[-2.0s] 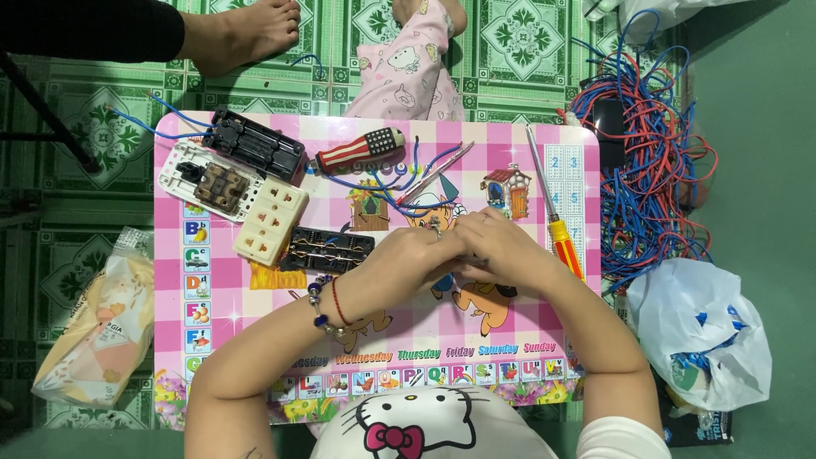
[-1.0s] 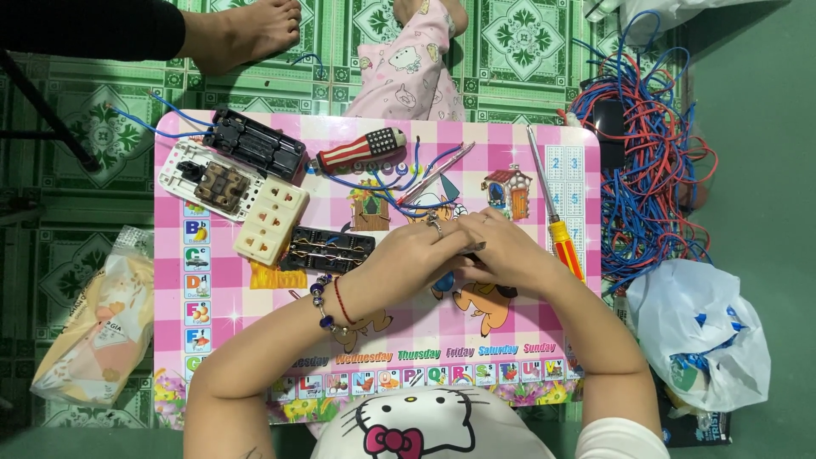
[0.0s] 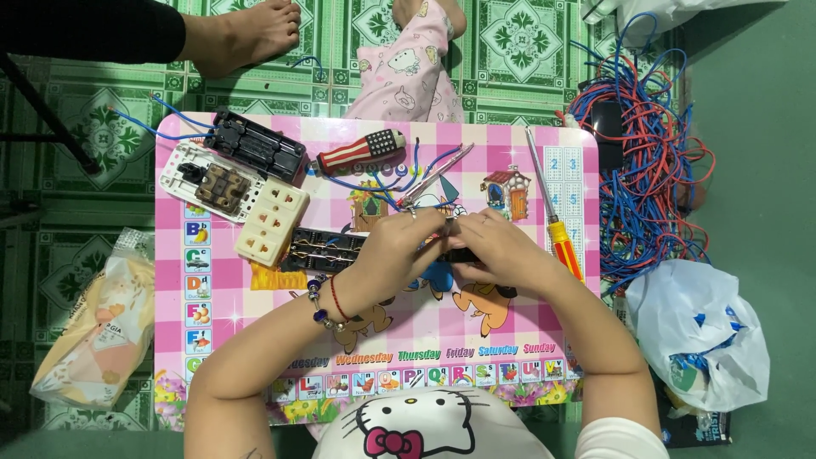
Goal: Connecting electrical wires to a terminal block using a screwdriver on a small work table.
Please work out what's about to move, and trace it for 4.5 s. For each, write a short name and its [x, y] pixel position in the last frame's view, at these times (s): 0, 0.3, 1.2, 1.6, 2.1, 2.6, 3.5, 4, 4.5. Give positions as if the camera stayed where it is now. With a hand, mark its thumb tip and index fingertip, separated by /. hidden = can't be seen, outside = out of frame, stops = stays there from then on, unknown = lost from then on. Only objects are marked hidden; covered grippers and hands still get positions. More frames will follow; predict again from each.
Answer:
left hand: [446, 235]/[447, 232] [450, 238]/[455, 231] [458, 247]/[465, 237] [457, 247]/[463, 237] [450, 246]/[458, 239] [465, 242]/[480, 236] [467, 254]/[460, 244] [476, 264]/[464, 250] [469, 251]/[467, 244]
right hand: [454, 263]/[453, 242] [454, 264]/[453, 235] [460, 263]/[456, 239] [458, 263]/[459, 237] [463, 259]/[454, 233] [464, 249]/[461, 240] [448, 247]/[454, 240] [443, 253]/[454, 241] [449, 246]/[452, 239]

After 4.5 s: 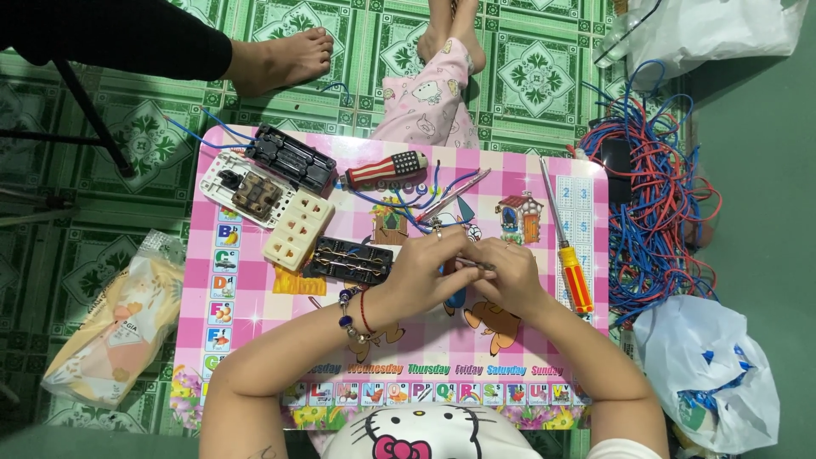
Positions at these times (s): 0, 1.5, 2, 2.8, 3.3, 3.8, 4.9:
thin metal screwdriver: [474, 266] [499, 241] stops
left hand: [479, 266]/[479, 259] [434, 262]/[432, 258] [437, 264]/[440, 260] [450, 263]/[441, 258] [435, 280]/[433, 269] [436, 271]/[431, 269] [430, 260]/[430, 256]
right hand: [460, 263]/[463, 257] [499, 241]/[473, 241] [502, 241]/[476, 242] stops

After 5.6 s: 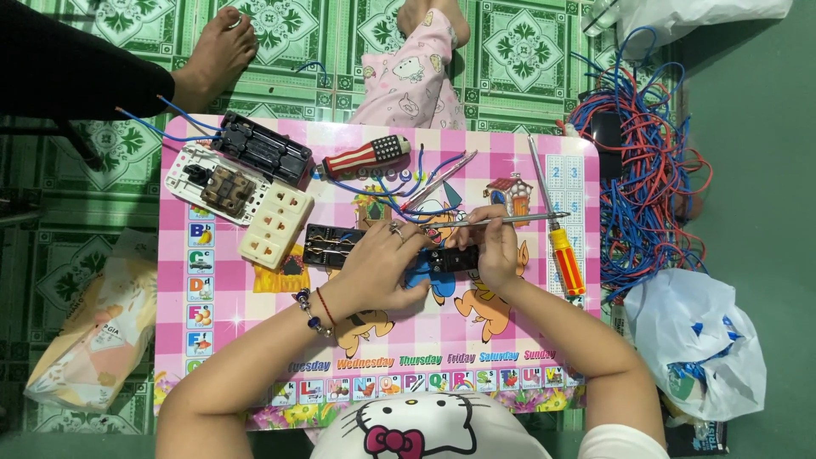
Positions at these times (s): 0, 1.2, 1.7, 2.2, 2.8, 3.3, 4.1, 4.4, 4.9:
thin metal screwdriver: [500, 221] [473, 254] [457, 249] [446, 245] [446, 244] [443, 246] [424, 246] [425, 247] [431, 239]
small black terminal block: [454, 260] [441, 265] [430, 266] [426, 265] [427, 262] [423, 267] [415, 265] stops
left hand: [432, 281]/[428, 244] [428, 280]/[422, 253] [415, 279]/[406, 254] [414, 279]/[404, 251] [414, 278]/[404, 248] [413, 277]/[405, 248] [413, 274]/[409, 249] [413, 274]/[406, 241] [414, 273]/[407, 242]
right hand: [503, 219]/[471, 220] [456, 260]/[450, 255] [444, 259]/[426, 254] [437, 251]/[422, 253] [434, 254]/[414, 248] [422, 259]/[417, 255] [421, 249]/[405, 247] [414, 249]/[410, 249] [416, 245]/[406, 241]

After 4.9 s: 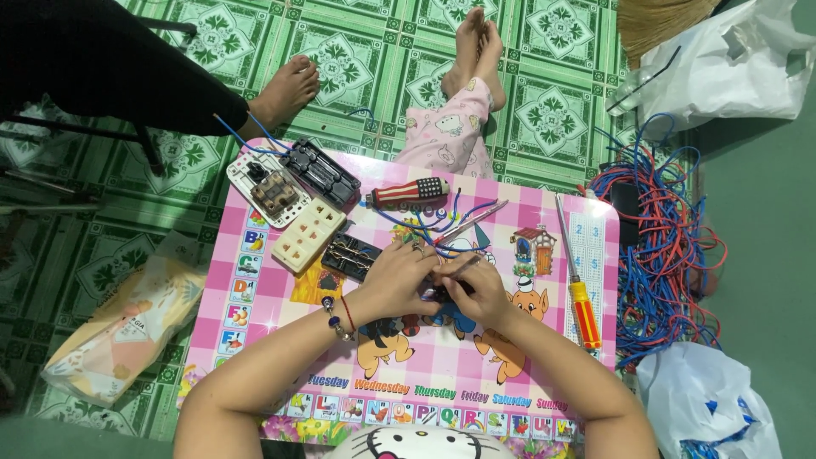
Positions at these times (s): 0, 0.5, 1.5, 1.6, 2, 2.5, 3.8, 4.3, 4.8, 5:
thin metal screwdriver: [458, 270] [457, 273] [466, 272] [464, 280] [477, 283] [467, 272] [461, 280] [466, 286] stops
right hand: [444, 274]/[434, 270] [450, 279]/[434, 271] [451, 279]/[436, 274] [444, 282]/[440, 281] [462, 285]/[443, 279] [448, 277]/[440, 280] [445, 285]/[441, 282] [455, 288]/[440, 274] [450, 287]/[448, 286] [443, 290]/[452, 288]

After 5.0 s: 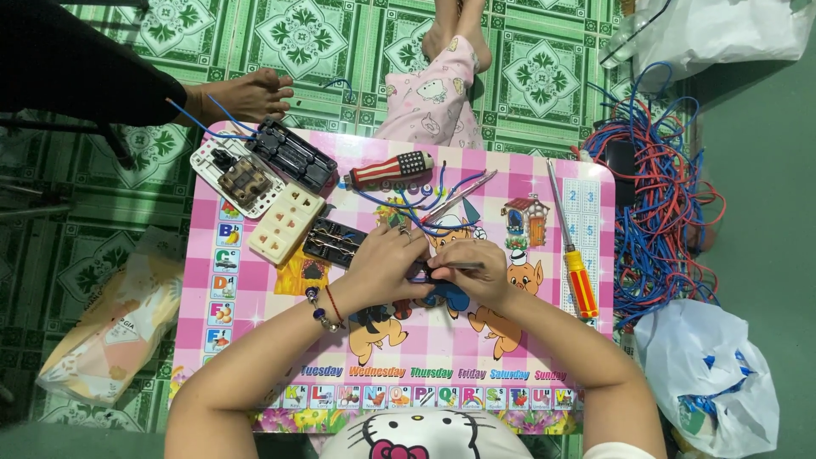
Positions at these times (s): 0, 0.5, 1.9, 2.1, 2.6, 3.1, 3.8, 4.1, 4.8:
thin metal screwdriver: [458, 266] [461, 257] [448, 262] [456, 267] [454, 267] [470, 273] [469, 255] [457, 268] [479, 266]
right hand: [430, 270]/[440, 267] [451, 261]/[429, 251] [432, 267]/[432, 264] [444, 268]/[434, 262] [444, 266]/[438, 264] [447, 274]/[443, 269] [459, 261]/[437, 259] [443, 268]/[435, 265] [454, 272]/[438, 266]

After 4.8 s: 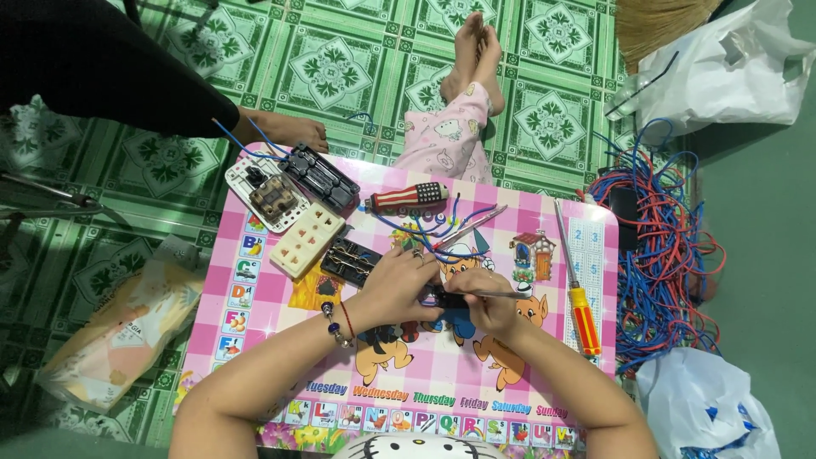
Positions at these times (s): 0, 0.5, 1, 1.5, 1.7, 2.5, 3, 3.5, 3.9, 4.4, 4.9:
thin metal screwdriver: [490, 293] [487, 276] [526, 256] [516, 252] [504, 266] [479, 303] [472, 298] [467, 303] [466, 305] [465, 308] [469, 285]
left hand: [437, 312]/[431, 282] [437, 313]/[431, 284] [436, 312]/[431, 284] [438, 313]/[432, 283] [426, 317]/[436, 274] [430, 309]/[423, 303] [435, 319]/[448, 273] stops
right hand: [465, 297]/[449, 290] [489, 254]/[476, 263] [533, 253]/[517, 260] [513, 259]/[504, 262] [490, 273]/[482, 276] [461, 306]/[462, 307] [452, 303]/[459, 304] [460, 304]/[454, 301] [446, 305]/[456, 299] [442, 312]/[449, 302] [459, 292]/[445, 292]

